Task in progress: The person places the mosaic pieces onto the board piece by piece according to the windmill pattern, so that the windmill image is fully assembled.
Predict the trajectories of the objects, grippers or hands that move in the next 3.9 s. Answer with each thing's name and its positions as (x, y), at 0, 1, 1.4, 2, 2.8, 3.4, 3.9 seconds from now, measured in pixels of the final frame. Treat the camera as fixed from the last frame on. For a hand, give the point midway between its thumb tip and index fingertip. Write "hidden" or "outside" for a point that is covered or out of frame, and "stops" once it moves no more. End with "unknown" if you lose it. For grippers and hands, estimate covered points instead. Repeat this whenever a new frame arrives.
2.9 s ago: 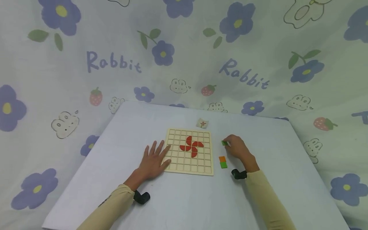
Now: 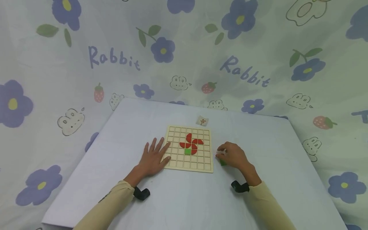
orange square mosaic tile: hidden (215, 154) (193, 157) (186, 157) stops
green square mosaic tile: (223, 163) (223, 163) (223, 163) (223, 163) (224, 164) (224, 164) (207, 164)
right hand: (214, 155) (210, 156) (189, 160) (182, 162) (203, 163) (218, 169) (203, 166)

